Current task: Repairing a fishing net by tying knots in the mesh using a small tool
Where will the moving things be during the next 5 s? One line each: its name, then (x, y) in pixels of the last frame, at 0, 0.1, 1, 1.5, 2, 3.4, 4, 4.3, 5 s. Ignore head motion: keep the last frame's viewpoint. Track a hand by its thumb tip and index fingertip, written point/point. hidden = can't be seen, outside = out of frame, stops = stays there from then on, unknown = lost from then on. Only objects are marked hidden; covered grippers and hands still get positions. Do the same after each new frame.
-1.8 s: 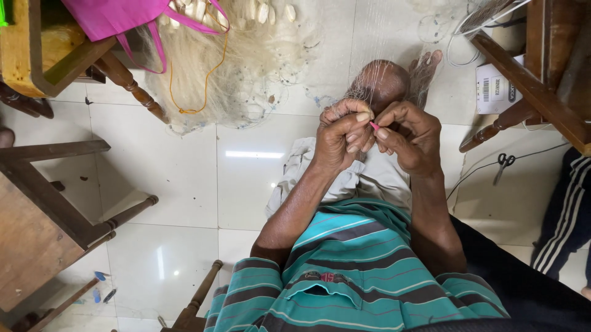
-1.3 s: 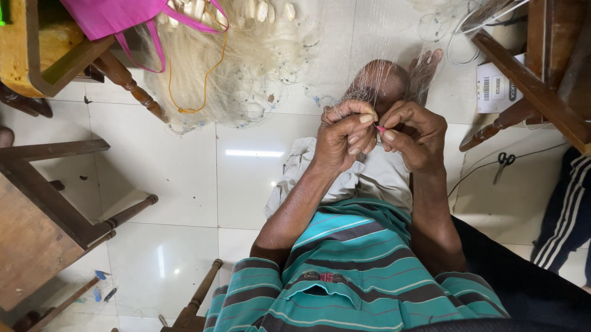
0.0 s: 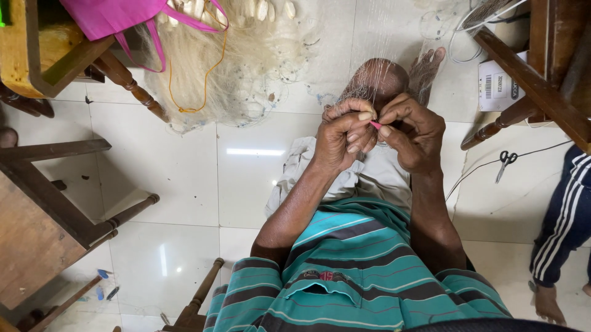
pink netting needle: (378, 126) (378, 125) (381, 126) (385, 123) (393, 122) (376, 125) (379, 125) (380, 126) (390, 127)
right hand: (383, 125)/(385, 121) (384, 125)/(387, 120) (387, 126)/(393, 119) (389, 126)/(394, 118) (398, 120)/(397, 116) (381, 125)/(381, 121) (384, 126)/(385, 122) (386, 125)/(386, 122) (370, 123)/(393, 120)

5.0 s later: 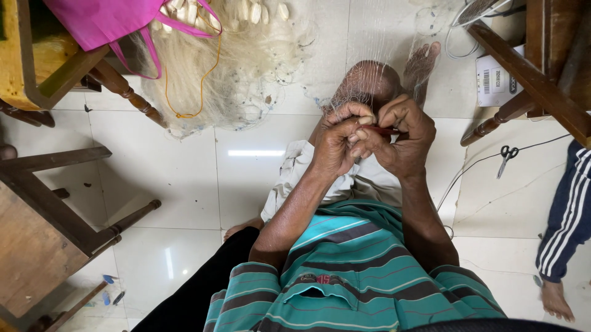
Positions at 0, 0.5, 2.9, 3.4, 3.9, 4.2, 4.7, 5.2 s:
pink netting needle: (380, 131) (365, 127) hidden hidden (572, 99) (497, 118) (405, 142) (410, 135)
clear nylon fishing net: (364, 92) (364, 92) (352, 106) (355, 103) (356, 106) (356, 109) stops
left hand: (367, 122)/(369, 117) (369, 128)/(372, 114) (352, 129)/(352, 128) (357, 131)/(357, 129) (356, 136)/(358, 135) (358, 138)/(359, 139) (360, 140)/(359, 142) (362, 143)/(360, 144)
right hand: (361, 128)/(384, 123) (364, 124)/(365, 118) unknown

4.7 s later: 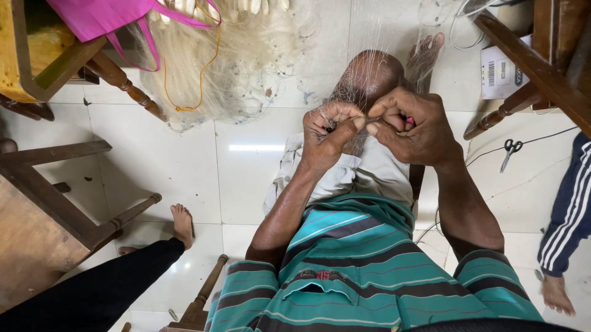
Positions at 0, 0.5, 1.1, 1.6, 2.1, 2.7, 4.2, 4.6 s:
pink netting needle: (409, 121) (415, 114) (417, 105) (417, 100) (418, 106) (406, 114) (408, 120) (399, 126)
left hand: (363, 120)/(362, 123) (364, 124)/(362, 125) (364, 122)/(364, 120) (360, 122)/(362, 119) (350, 115)/(353, 117) (348, 115)/(351, 116) (344, 119)/(342, 106) (344, 118)/(343, 113)
right hand: (369, 127)/(370, 113) (375, 112)/(378, 115) (373, 106)/(380, 110) (375, 100)/(382, 105) (377, 109)/(380, 109) (362, 133)/(365, 115) (372, 117)/(375, 116) (366, 121)/(368, 120)

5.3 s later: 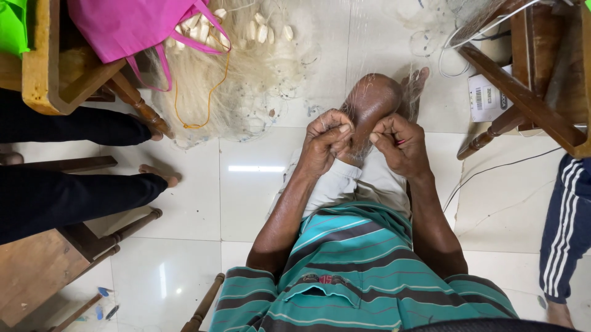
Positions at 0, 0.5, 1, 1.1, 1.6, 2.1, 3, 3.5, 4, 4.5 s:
left hand: (349, 127)/(350, 126) (355, 132)/(354, 127) (359, 135)/(357, 129) (358, 136)/(356, 130) (351, 132)/(353, 129) (336, 126)/(340, 123) (324, 124)/(325, 124) (342, 135)/(340, 119) (336, 131)/(336, 118) (334, 135)/(332, 123)

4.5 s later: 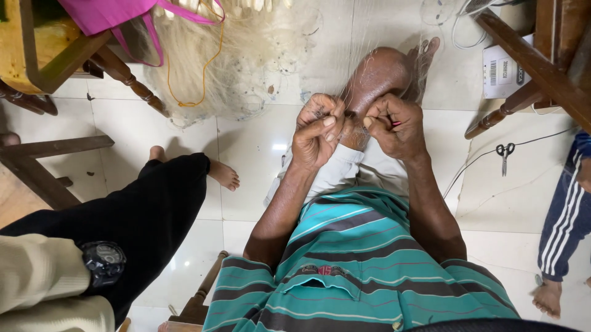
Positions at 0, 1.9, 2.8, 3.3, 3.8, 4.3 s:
pink netting needle: (394, 124) (493, 160) (382, 181) (355, 192) (376, 214) (409, 130)
clear nylon fishing net: (359, 95) (349, 105) (351, 107) (351, 110) (350, 97) (359, 94)
left hand: (333, 119)/(331, 105) (342, 109)/(342, 109) (344, 113)/(344, 109) (348, 123)/(345, 112) (338, 113)/(349, 109) (353, 114)/(362, 111)
right hand: (365, 118)/(369, 119) outside (416, 135)/(404, 159) (373, 153)/(375, 162) (385, 198)/(367, 210) (362, 129)/(374, 106)

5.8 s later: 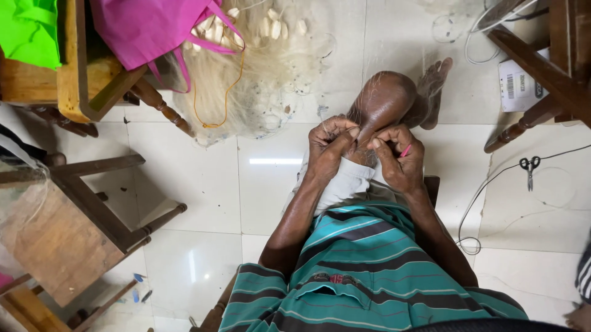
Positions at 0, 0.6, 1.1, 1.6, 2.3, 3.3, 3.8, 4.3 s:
pink netting needle: (405, 150) (402, 147) (393, 135) (400, 142) (397, 149) (399, 139) (413, 140) hidden
right hand: (378, 139)/(378, 142) (378, 125)/(376, 124) (364, 114)/(365, 116) (371, 122)/(374, 122) (367, 136)/(371, 137) (360, 138)/(364, 143) (396, 128)/(391, 121) (406, 135)/(381, 147)

